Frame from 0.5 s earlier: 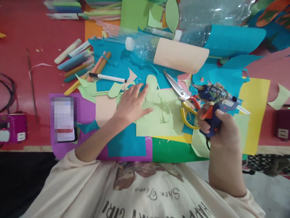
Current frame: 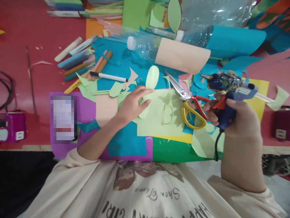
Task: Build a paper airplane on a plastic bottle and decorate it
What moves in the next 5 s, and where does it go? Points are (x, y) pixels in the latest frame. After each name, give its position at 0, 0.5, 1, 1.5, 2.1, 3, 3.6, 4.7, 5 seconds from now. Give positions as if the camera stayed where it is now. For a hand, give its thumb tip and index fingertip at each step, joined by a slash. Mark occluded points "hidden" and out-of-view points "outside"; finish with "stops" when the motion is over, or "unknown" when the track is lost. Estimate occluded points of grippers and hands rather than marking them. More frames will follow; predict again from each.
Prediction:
dark blue hot glue gun: (230, 91) (200, 85) (197, 92) (184, 102) (181, 103) (181, 103) (183, 101) (187, 99) (186, 99)
light green paper propeller cutout: (149, 92) (141, 84) (153, 93) (151, 95) stops
left hand: (150, 100)/(154, 91) (145, 95)/(145, 77) (154, 103)/(156, 87) (153, 106)/(155, 84) (154, 105)/(154, 83) (155, 104)/(155, 82) (153, 104)/(153, 80) (154, 105)/(154, 81) (153, 106)/(155, 82)
right hand: (222, 102)/(217, 102) (192, 95)/(187, 99) (186, 100)/(185, 104) (171, 108)/(177, 113) (168, 108)/(175, 115) (168, 107)/(175, 113) (170, 107)/(178, 115) (173, 105)/(177, 111) (172, 105)/(178, 110)

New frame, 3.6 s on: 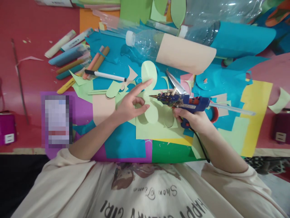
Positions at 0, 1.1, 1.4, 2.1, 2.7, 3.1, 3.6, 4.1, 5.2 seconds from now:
dark blue hot glue gun: (185, 104) (189, 102) (187, 102) (186, 103) (184, 105) (183, 105) (183, 106) (188, 102) (246, 104)
light green paper propeller cutout: (150, 95) (151, 96) (151, 97) (151, 96) (149, 94) (148, 94) (147, 93) (151, 97) (143, 96)
left hand: (153, 107)/(154, 80) (154, 108)/(155, 81) (154, 108)/(156, 83) (153, 108)/(154, 82) (154, 107)/(154, 80) (154, 106)/(153, 78) (153, 105)/(151, 77) (154, 108)/(155, 83) (144, 107)/(147, 81)
right hand: (171, 109)/(179, 118) (175, 108)/(178, 113) (173, 108)/(179, 113) (172, 108)/(176, 112) (171, 110)/(177, 115) (170, 111)/(177, 117) (171, 112)/(176, 116) (174, 108)/(178, 112) (261, 92)/(260, 94)

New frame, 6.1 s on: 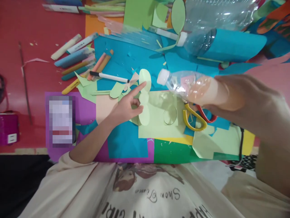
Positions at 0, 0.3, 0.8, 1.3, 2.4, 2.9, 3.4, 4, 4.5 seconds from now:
light green paper propeller cutout: (144, 97) (147, 100) (148, 102) (149, 103) (149, 95) (150, 93) (149, 93) (149, 93) (150, 90)
plastic bottle wrapped in peach paper: (204, 90) (193, 112) (190, 112) (187, 112) (181, 113) (181, 113) (180, 114) (179, 115) (181, 111)
left hand: (143, 108)/(146, 83) (145, 110)/(151, 86) (145, 111)/(154, 87) (145, 112)/(155, 88) (141, 103)/(149, 93) (139, 101)/(148, 91) (141, 112)/(151, 88) (141, 106)/(151, 90) (135, 101)/(149, 93)
right hand: (203, 103)/(212, 81) (197, 121)/(200, 106) (194, 120)/(195, 106) (194, 120)/(194, 107) (187, 122)/(191, 111) (186, 122)/(190, 110) (183, 125)/(187, 110) (180, 126)/(187, 108) (182, 122)/(188, 106)

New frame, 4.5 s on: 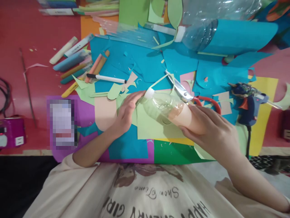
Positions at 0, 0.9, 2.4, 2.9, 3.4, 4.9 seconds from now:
light green paper propeller cutout: (147, 91) (148, 90) (136, 129) (165, 129) (157, 135) (155, 129)
plastic bottle wrapped in peach paper: (179, 113) (179, 113) (172, 93) (152, 91) (149, 94) (152, 88)
left hand: (131, 103)/(146, 93) (130, 108)/(141, 92) (134, 98)/(141, 93) (145, 104)/(139, 85) (138, 77)/(134, 54) (154, 115)/(151, 107)
right hand: (182, 123)/(187, 106) (181, 123)/(187, 104) (172, 101)/(156, 96) (159, 113)/(160, 92) (151, 123)/(154, 97) (155, 112)/(159, 91)

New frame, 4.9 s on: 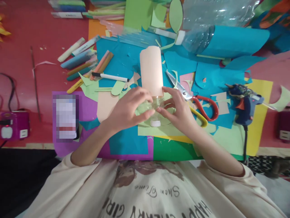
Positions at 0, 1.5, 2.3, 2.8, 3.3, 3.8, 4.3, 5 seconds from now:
light green paper propeller cutout: (155, 124) (154, 123) (154, 128) (154, 128) (154, 128) (138, 112) (111, 87) (111, 87)
plastic bottle wrapped in peach paper: (153, 85) (154, 82) (157, 86) (157, 86) (157, 86) (151, 70) (145, 68) (145, 68)
small rounded light green paper piece: (118, 88) (118, 88) (118, 88) (118, 88) (118, 88) (117, 81) (154, 104) (150, 94)
left hand: (155, 109)/(151, 103) (152, 121)/(150, 119) (124, 94)/(123, 88) unknown
right hand: (156, 108)/(160, 89) (157, 121)/(157, 120) (159, 129)/(162, 121) (165, 112)/(164, 105) (163, 115)/(160, 102) (146, 107)/(143, 86) (156, 94)/(147, 98) (155, 99)/(158, 96)

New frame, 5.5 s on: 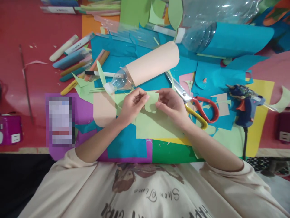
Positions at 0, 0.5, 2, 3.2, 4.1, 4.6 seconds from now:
small rounded light green paper piece: (152, 102) (152, 100) (153, 112) (152, 110) (150, 102) (151, 108)
left hand: (153, 94)/(144, 102) (148, 98)/(149, 92) (153, 104)/(151, 104) (157, 109)/(154, 106) (154, 102)/(143, 104) (155, 103)/(143, 106)
right hand: (153, 103)/(156, 96) (152, 106)/(156, 94) (157, 100)/(156, 101) (160, 100)/(161, 100) (152, 104)/(153, 102) (151, 105)/(154, 105)

